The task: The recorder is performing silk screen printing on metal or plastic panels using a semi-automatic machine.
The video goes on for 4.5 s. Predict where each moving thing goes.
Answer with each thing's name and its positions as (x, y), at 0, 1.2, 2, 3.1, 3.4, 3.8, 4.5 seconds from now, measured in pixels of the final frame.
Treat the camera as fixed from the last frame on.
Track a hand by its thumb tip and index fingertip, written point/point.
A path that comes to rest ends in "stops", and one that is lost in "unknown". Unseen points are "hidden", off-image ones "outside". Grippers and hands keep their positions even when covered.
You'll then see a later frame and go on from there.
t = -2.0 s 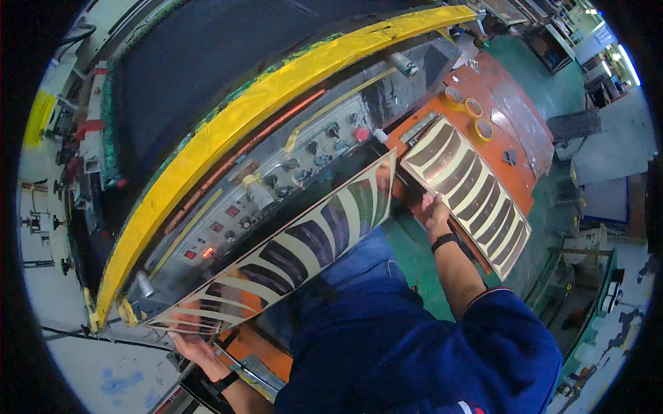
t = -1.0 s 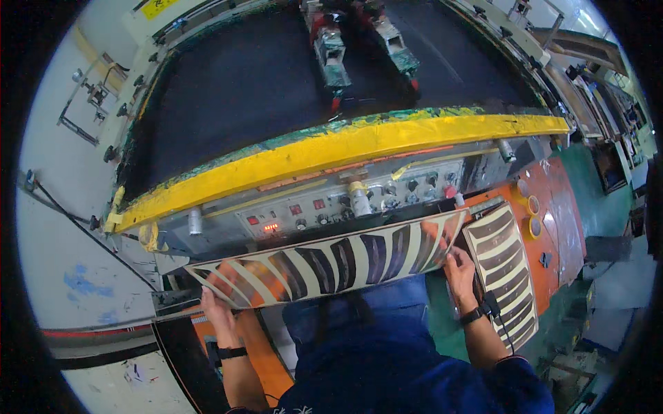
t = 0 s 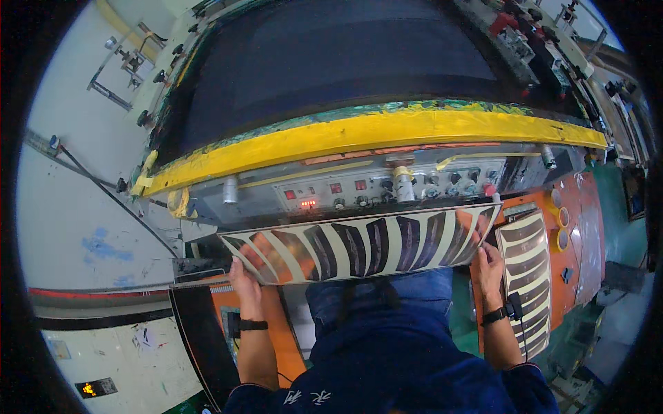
clear panel with curved stripe pattern, later coated black: (365, 247) (420, 171) (587, 112) (364, 48) (375, 59) (377, 66) (378, 71)
glossy black panel: hidden (367, 61) (360, 73) (162, 214) (159, 214) (163, 211) (165, 207)
left hand: (234, 259)/(243, 250) (231, 184)/(241, 180) (244, 92)/(244, 90) (134, 326)/(135, 320) (133, 332)/(133, 325) (134, 333)/(132, 322) (135, 327)/(135, 319)
right hand: (483, 250)/(483, 244) (588, 233)/(585, 224) (641, 223)/(639, 219) (518, 61)/(510, 58) (502, 56)/(495, 56) (500, 60)/(495, 59) (500, 62)/(496, 62)

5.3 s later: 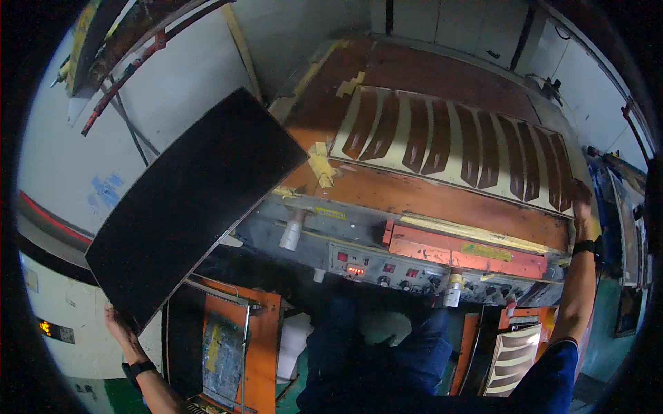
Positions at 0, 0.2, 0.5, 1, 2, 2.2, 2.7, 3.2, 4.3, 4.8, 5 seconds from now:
glossy black panel: (190, 202) (192, 199) (181, 206) (169, 218) (191, 373) (155, 364) (153, 362) (143, 359) (158, 351) (204, 356) (204, 356)
left hand: (111, 302)/(114, 295) (109, 302)/(112, 295) (111, 305)/(115, 297) (114, 329)/(114, 323) outside outside (179, 413)/(167, 411) outside (169, 404)/(172, 400) (179, 404)/outside (170, 380)/(164, 381)
right hand: (576, 187)/(575, 180) (570, 185)/(571, 177) (575, 184)/(578, 174) (299, 99)/(294, 105) (234, 287)/(212, 263) (201, 280)/(178, 259) (188, 284)/(170, 269) (183, 280)/(160, 270) (168, 272)/(178, 266) (178, 276)/(183, 268) (204, 291)/(202, 283)

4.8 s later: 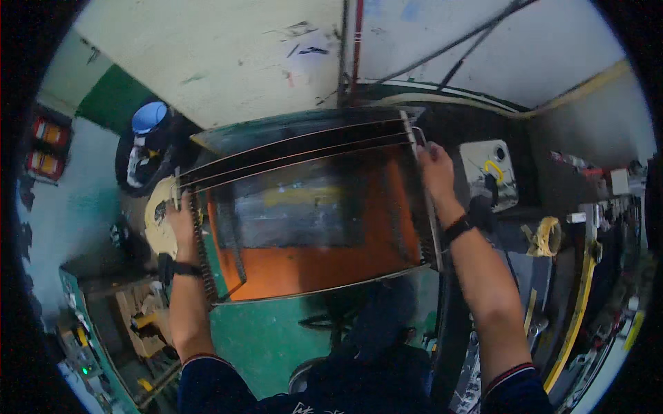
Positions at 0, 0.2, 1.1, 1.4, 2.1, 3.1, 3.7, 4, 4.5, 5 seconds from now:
left hand: (184, 193)/(168, 200) (229, 187)/(215, 172) (597, 290)/(595, 285) (601, 269)/(603, 258) (598, 317)/(598, 308) (598, 321)/(599, 316) (595, 325)/(597, 318) (593, 330)/(595, 324) (595, 352)/(598, 348) (586, 273)/(584, 273)
right hand: (420, 147)/(425, 145) (446, 223)/(450, 210) outside outside outside outside outside outside outside outside

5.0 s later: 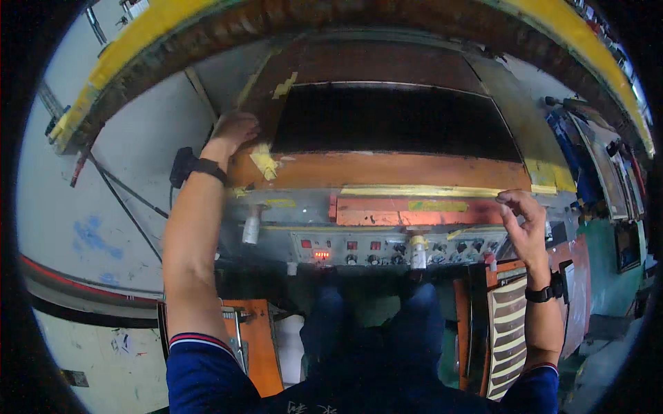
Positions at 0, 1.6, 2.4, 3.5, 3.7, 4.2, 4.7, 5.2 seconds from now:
clear panel with curved stripe pattern, later coated black: (399, 120) (391, 103) (387, 109) (392, 109) (394, 113) (395, 116) (407, 114) (407, 114)
left hand: (256, 120)/(257, 121) (190, 124)/(199, 115) (274, 126)/(273, 107) (272, 137)/(268, 118) (274, 142)/(270, 124) (272, 140)/(266, 124) (278, 266)/(285, 259) (336, 314)/(342, 305)
right hand: (506, 209)/(505, 199) (577, 125)/(553, 111) (533, 113)/(531, 106) (546, 125)/(540, 121) (540, 127)/(533, 125) (534, 137)/(529, 137) (532, 250)/(533, 247) (482, 297)/(485, 285)

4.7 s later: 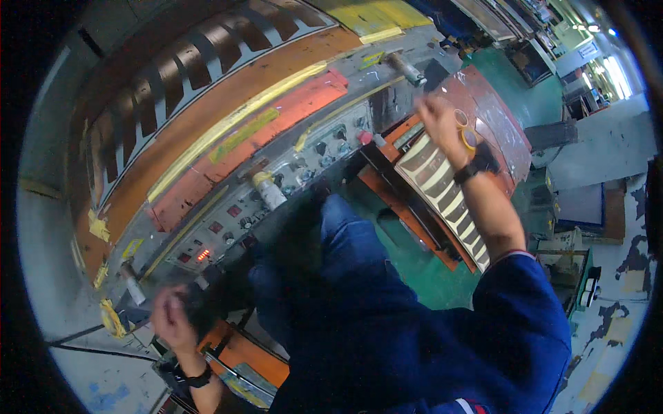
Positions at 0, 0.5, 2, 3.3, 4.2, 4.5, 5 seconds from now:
clear panel with cream curved stripe pattern: (443, 197) (464, 185) (404, 236) (297, 255) (294, 251) (293, 252) (295, 246)
left hand: (174, 299)/(174, 288) (254, 299)/(252, 286) (328, 234)/(328, 220) (196, 327)/(202, 314) (198, 330)/(207, 319) (199, 331)/(209, 319) (201, 324)/(207, 316)
right hand: (417, 103)/(416, 100) (400, 175)/(396, 162) (478, 189)/(474, 180) (420, 179)/(404, 181) (407, 177)/(393, 181) (405, 176)/(392, 180) (401, 179)/(386, 186)

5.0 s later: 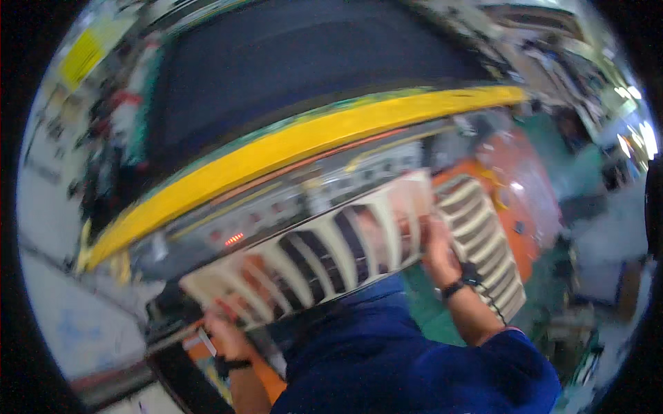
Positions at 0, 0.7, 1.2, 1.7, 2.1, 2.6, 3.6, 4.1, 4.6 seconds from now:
clear panel with cream curved stripe pattern: (321, 257) (319, 251) (307, 260) (306, 257) (313, 244) (302, 240) (328, 198) (489, 62) (498, 66)
left hand: (209, 305)/(218, 299) (203, 294)/(213, 286) (200, 302)/(212, 295) (194, 303)/(206, 296) (186, 303)/(196, 291) (181, 300)/(188, 290) (163, 275)/(170, 269) (132, 178)/(136, 176) (148, 149)/(148, 150)
right hand: (431, 219)/(416, 224) (424, 219)/(411, 223) (427, 231)/(423, 221) (431, 234)/(428, 224) (423, 225)/(421, 218) (420, 219)/(415, 212) (512, 188)/(508, 181) (573, 137)/(573, 133) (583, 148)/(581, 144)

